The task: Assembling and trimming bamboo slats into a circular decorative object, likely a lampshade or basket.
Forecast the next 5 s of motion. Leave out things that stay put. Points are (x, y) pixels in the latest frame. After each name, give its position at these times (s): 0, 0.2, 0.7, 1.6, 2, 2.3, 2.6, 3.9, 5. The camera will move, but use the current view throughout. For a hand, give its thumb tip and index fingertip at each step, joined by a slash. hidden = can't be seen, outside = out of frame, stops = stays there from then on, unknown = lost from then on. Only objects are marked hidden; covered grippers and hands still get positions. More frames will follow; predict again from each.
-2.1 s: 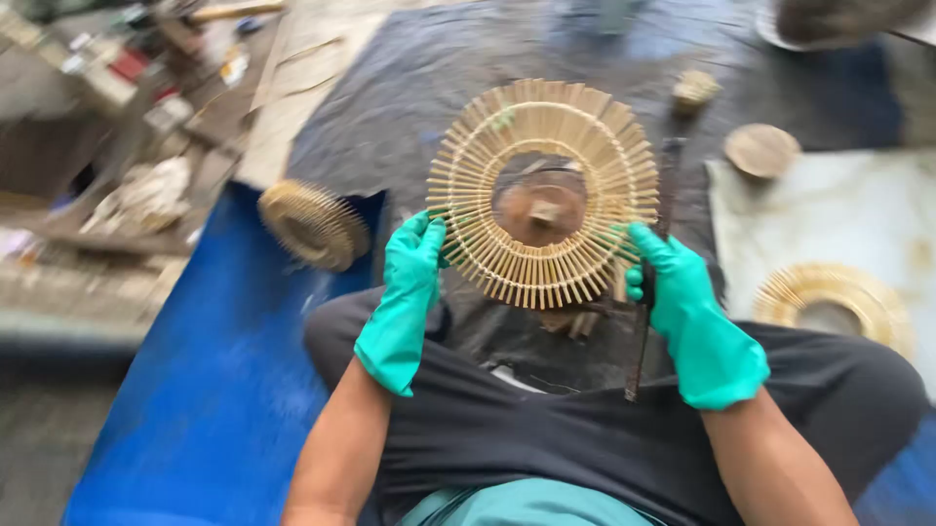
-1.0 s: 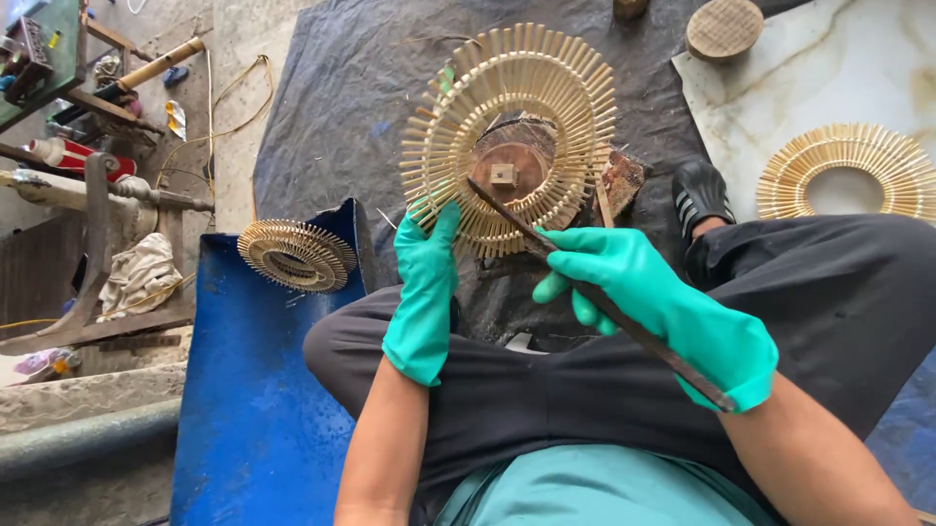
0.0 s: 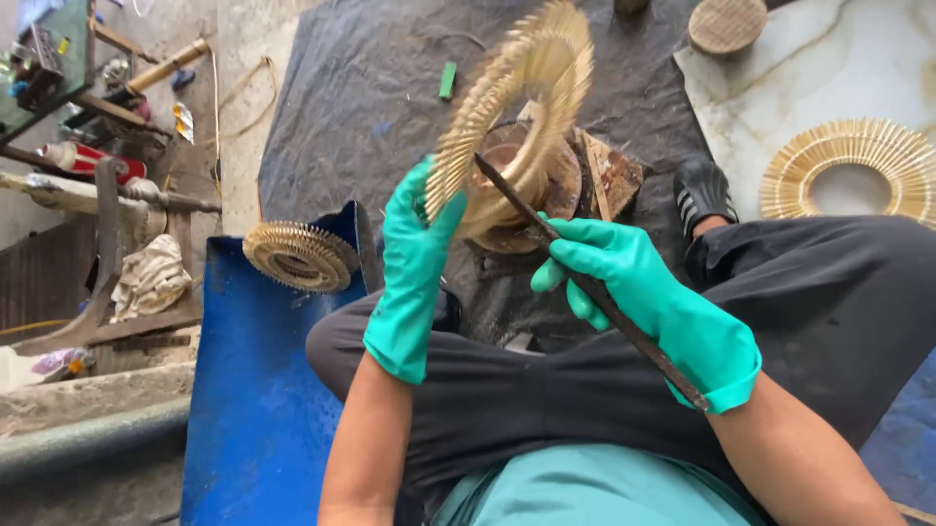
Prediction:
bamboo slat ring: (512, 121) (498, 145) (496, 127) (494, 143) (489, 130) (492, 131) (498, 144) (501, 136) (491, 139)
left hand: (456, 196)/(438, 162) (446, 198)/(439, 180) (437, 199)/(428, 185) (438, 202)/(430, 188) (433, 202)/(423, 186) (433, 204)/(422, 188) (433, 201)/(425, 185) (436, 200)/(428, 185) (431, 202)/(420, 188)
right hand: (562, 246)/(540, 227) (556, 245)/(538, 225) (548, 258)/(528, 238) (551, 249)/(535, 231) (557, 236)/(543, 216) (552, 252)/(533, 230) (546, 264)/(528, 246) (550, 258)/(532, 245) (540, 265)/(522, 243)

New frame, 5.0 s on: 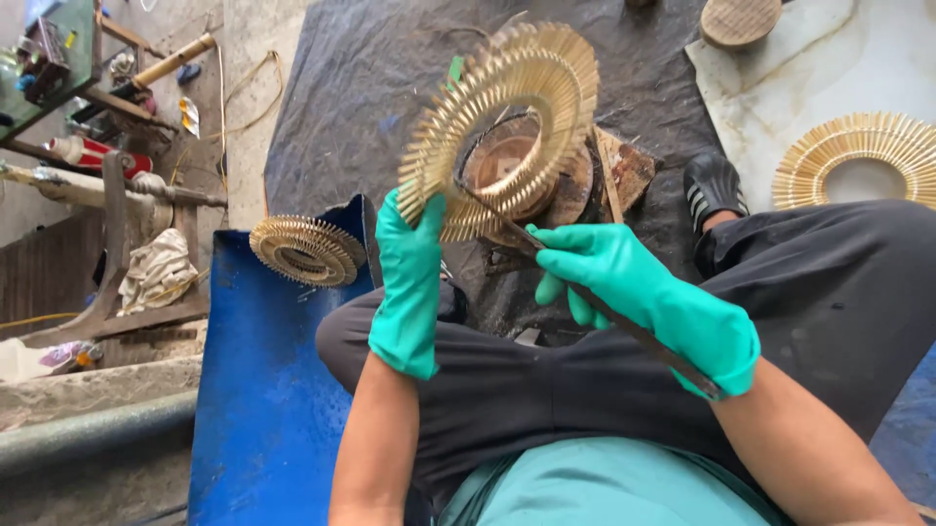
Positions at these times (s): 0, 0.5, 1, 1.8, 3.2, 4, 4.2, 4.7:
bamboo slat ring: (499, 134) (495, 137) (492, 133) (509, 113) (488, 126) (504, 132) (482, 123) (499, 115)
left hand: (439, 198)/(428, 183) (444, 203)/(423, 187) (440, 201)/(430, 185) (458, 202)/(432, 162) (438, 201)/(426, 184) (446, 208)/(433, 192) (434, 203)/(424, 186) (447, 206)/(425, 182)
right hand: (546, 258)/(528, 237) (562, 233)/(544, 218) (548, 261)/(527, 242) (558, 247)/(536, 231) (562, 244)/(545, 221) (555, 242)/(537, 229) (561, 230)/(549, 213) (553, 246)/(528, 234)

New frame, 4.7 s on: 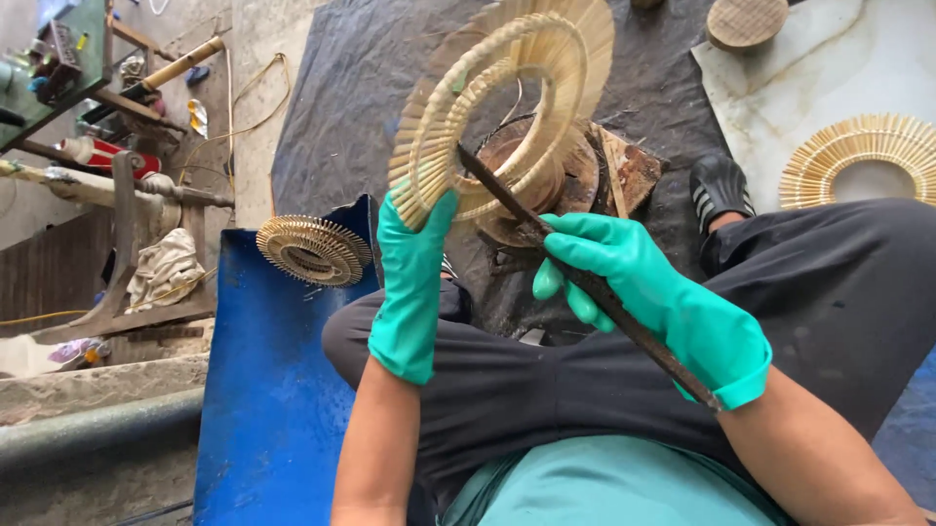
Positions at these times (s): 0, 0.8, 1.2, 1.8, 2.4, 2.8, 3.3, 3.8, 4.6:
bamboo slat ring: (500, 108) (506, 119) (498, 134) (504, 125) (491, 129) (504, 132) (503, 147) (505, 149) (525, 185)
long dark metal blade: (588, 278) (601, 279) (596, 278) (592, 283) (591, 271) (601, 299) (599, 286) (614, 304) (644, 194)
left hand: (449, 201)/(426, 177) (443, 195)/(429, 180) (446, 200)/(432, 183) (440, 199)/(428, 182) (441, 203)/(427, 187) (440, 198)/(427, 185) (450, 208)/(436, 193) (443, 204)/(430, 188) (506, 264)/(495, 223)
right hand: (555, 240)/(530, 229) (563, 241)/(542, 219) (567, 232)/(551, 213) (559, 241)/(547, 225) (573, 226)/(556, 211) (554, 263)/(536, 244) (570, 238)/(555, 219) (566, 263)/(545, 243) (607, 183)/(615, 184)

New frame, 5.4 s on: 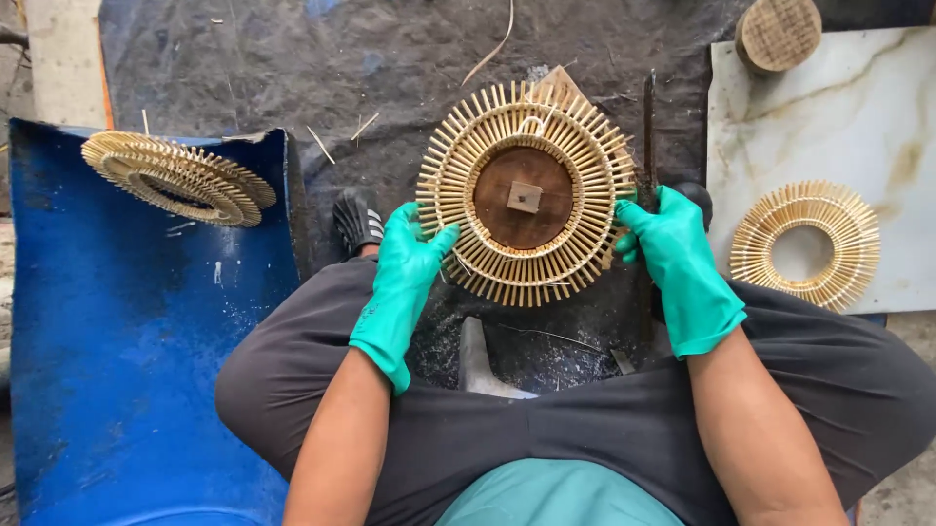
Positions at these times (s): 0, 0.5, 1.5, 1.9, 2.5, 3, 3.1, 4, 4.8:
bamboo slat ring: (526, 193) (528, 192) (520, 195) (540, 188) (539, 182) (534, 184) (534, 183) (536, 177) (541, 181)
long dark metal blade: (649, 205) (654, 189) (690, 210) (662, 242) (783, 227) (662, 318) (672, 320) (684, 354) (662, 315)
round wooden disc with square peg: (524, 197) (524, 197) (528, 187) (541, 185) (544, 178) (539, 183) (537, 180) (542, 173) (550, 178)
left hand: (454, 227)/(433, 203) (456, 231)/(434, 207) (536, 226)/(511, 160) (547, 231)/(518, 155) (543, 223)/(519, 145) (534, 228)/(517, 150) (538, 230)/(515, 151) (536, 220)/(519, 142) (551, 228)/(539, 148)
right hand: (621, 202)/(623, 198) (623, 197)/(628, 197) (660, 191)/(656, 200) (625, 193)/(644, 191) (787, 225)/(762, 200) (666, 264)/(641, 243) (679, 267)/(652, 241) (703, 307)/(676, 282) (681, 270)/(657, 249)

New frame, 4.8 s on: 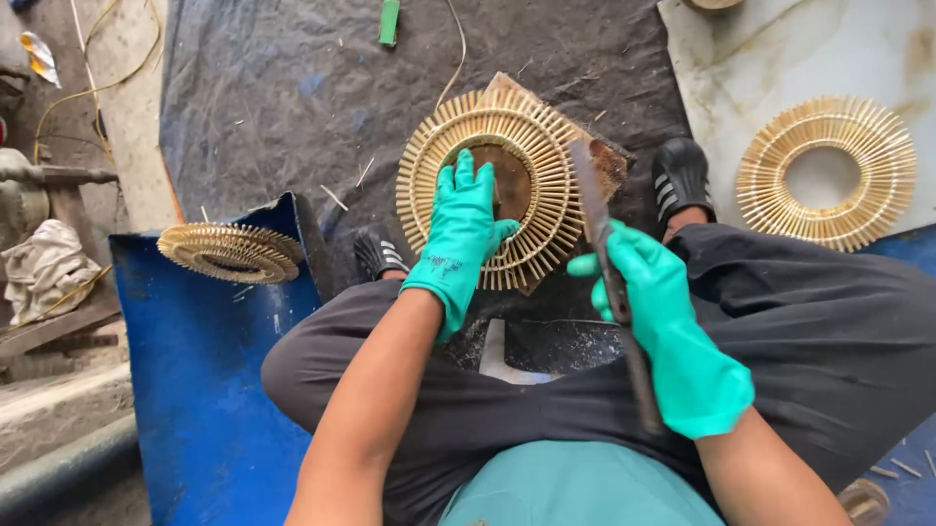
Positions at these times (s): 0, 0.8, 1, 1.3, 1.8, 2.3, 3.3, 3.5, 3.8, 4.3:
long dark metal blade: (614, 285) (639, 312) (643, 313) (638, 321) (612, 304) (635, 329) (607, 297) (606, 299) (621, 300) (632, 314)
left hand: (513, 229)/(484, 162) (499, 234)/(490, 165) (497, 232)/(493, 163) (492, 239)/(501, 175) (510, 232)/(483, 160) (510, 231)/(485, 159) (513, 227)/(469, 160) (510, 233)/(473, 161) (504, 232)/(477, 157) (497, 241)/(482, 159)
right hand: (617, 240)/(599, 226) (647, 262)/(627, 254) (650, 265)/(627, 251) (640, 272)/(620, 259) (603, 255)/(585, 241) (627, 279)/(610, 268) (594, 248)/(581, 236) (591, 250)/(577, 240) (613, 251)/(601, 237) (625, 266)/(612, 253)

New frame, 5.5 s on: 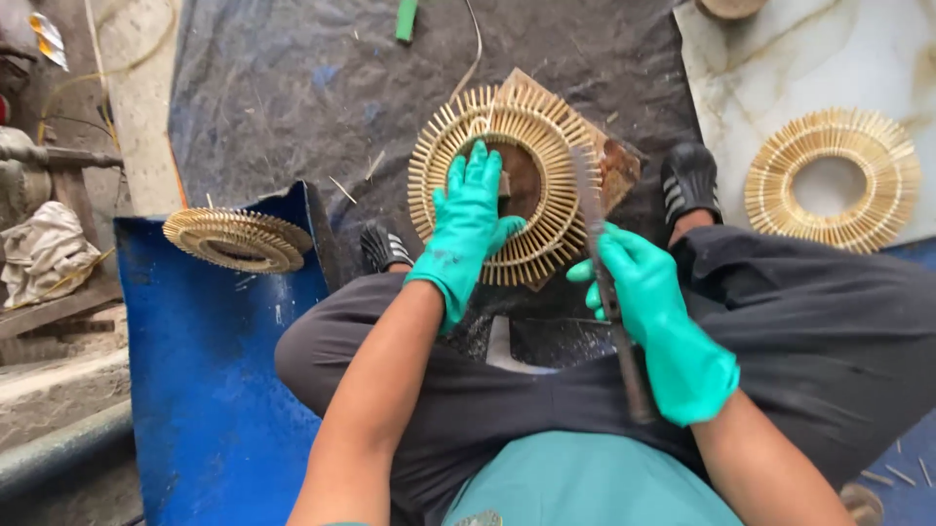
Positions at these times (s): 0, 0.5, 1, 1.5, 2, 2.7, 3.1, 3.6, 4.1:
bamboo slat ring: (505, 186) (503, 189) (497, 189) (498, 189) (497, 194) (511, 205) stops
long dark metal blade: (611, 285) (610, 291) (632, 308) (637, 316) (639, 266) (540, 108) stops
round wooden disc with square peg: (507, 181) (510, 186) (503, 185) (505, 185) (500, 191) (507, 211) stops
left hand: (520, 227)/(493, 153) (504, 236)/(505, 159) (520, 228)/(483, 157) (524, 221)/(478, 159) (510, 226)/(485, 166) (420, 213)/(416, 206) (463, 194)/(458, 169) (463, 190)/(448, 172) (471, 195)/(468, 173)
right hand: (602, 237)/(591, 231) (597, 243)/(582, 241) (642, 265)/(626, 250) (641, 265)/(623, 251) (654, 230)/(642, 224) (629, 114)/(630, 121) (498, 167)/(533, 168) (516, 154)/(562, 160) (507, 160)/(539, 169)

